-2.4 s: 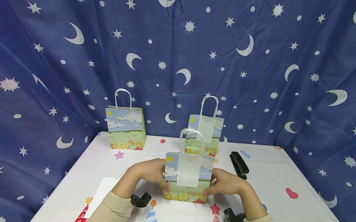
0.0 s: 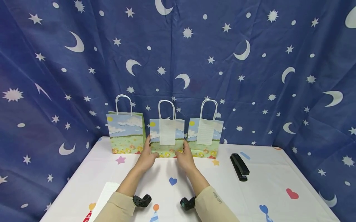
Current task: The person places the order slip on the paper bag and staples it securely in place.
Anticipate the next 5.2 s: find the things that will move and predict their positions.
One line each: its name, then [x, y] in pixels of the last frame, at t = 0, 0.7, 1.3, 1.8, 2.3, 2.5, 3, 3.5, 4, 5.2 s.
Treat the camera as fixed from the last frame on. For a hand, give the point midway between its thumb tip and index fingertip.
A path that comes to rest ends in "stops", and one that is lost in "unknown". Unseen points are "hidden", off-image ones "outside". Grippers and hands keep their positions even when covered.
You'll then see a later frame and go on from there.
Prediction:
landscape-print paper bag: [126, 133] [126, 133] [126, 133] [126, 134] [124, 136] [121, 137] [133, 144] [172, 159] [193, 173] [195, 181]
left hand: [153, 144] [147, 137] [113, 135] [110, 137] [109, 142] [105, 144] [116, 155] [151, 167] [171, 181] [185, 165]
right hand: [180, 145] [180, 147] [144, 146] [139, 143] [138, 146] [138, 146] [156, 153] [195, 159] [208, 167] [210, 164]

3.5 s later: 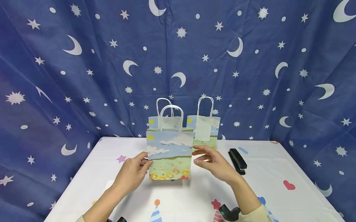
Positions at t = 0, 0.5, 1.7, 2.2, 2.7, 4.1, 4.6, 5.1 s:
landscape-print paper bag: [170, 155] [190, 168] [193, 176] [191, 177] stops
white order slip: [108, 188] [108, 188] [108, 188] [108, 188] [108, 188] [108, 188] [118, 197] [121, 194]
left hand: [151, 164] [170, 176] [182, 161] [188, 161] [188, 160] [122, 183] [116, 188] [119, 182]
right hand: [192, 155] [205, 162] [206, 158] [197, 163] stops

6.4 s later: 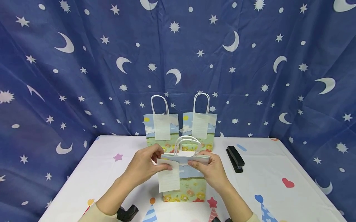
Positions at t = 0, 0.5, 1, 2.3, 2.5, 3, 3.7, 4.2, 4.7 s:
white order slip: [169, 176] [180, 175] [181, 172] [185, 168] [184, 168] [183, 164] stops
black stapler: [235, 158] [235, 158] [235, 158] [235, 158] [235, 158] [235, 158] [235, 158] [231, 158] [233, 138]
left hand: [167, 163] [180, 158] [181, 158] [179, 159] [178, 159] [176, 156] stops
right hand: [188, 161] [188, 163] [189, 160] [192, 158] [202, 151] [230, 142] [238, 154] [232, 155] [232, 141]

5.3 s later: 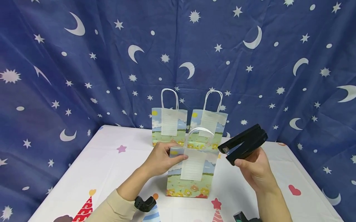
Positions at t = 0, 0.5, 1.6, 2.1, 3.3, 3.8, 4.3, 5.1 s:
landscape-print paper bag: [191, 173] [193, 175] [196, 179] stops
white order slip: [193, 165] [195, 167] [198, 172] [199, 174] [199, 174] [198, 175] [199, 177] [200, 178]
black stapler: [243, 144] [226, 154] [218, 156] [219, 157] [215, 157] [215, 156] [214, 152] [212, 150]
left hand: [186, 155] [189, 158] [193, 161] [196, 164] [196, 164] [196, 162] [202, 164] [201, 164]
right hand: [235, 148] [213, 157] [212, 152] [205, 162] [204, 165] [204, 165] [202, 163] [201, 162]

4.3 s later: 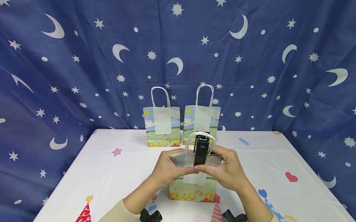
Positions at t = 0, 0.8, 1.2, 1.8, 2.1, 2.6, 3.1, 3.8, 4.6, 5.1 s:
landscape-print paper bag: [194, 177] [193, 176] [193, 176] [192, 177] [193, 178] [193, 179] [194, 177] [195, 178] [190, 173] [182, 167]
white order slip: [194, 174] [194, 175] [194, 175] [193, 176] [194, 176] [194, 174] [194, 169] [197, 169] [192, 164] [184, 158]
black stapler: [201, 149] [200, 148] [199, 149] [198, 148] [200, 149] [201, 151] [205, 153] [214, 145] [252, 128] [246, 127]
left hand: [196, 160] [195, 160] [194, 160] [195, 161] [195, 161] [195, 160] [191, 155] [191, 161] [188, 154] [179, 148]
right hand: [196, 160] [194, 159] [194, 159] [194, 158] [194, 159] [196, 160] [200, 159] [212, 146] [246, 130] [247, 125]

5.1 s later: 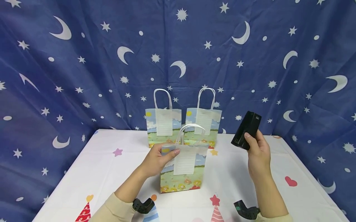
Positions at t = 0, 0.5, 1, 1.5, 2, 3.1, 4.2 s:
black stapler: [247, 130] [243, 142] [239, 152] [239, 159] stops
left hand: [181, 150] [181, 150] [181, 149] [182, 148] [181, 149] [175, 162] [166, 171]
right hand: [248, 128] [243, 139] [240, 148] [241, 155] [240, 155] [199, 167] [194, 171]

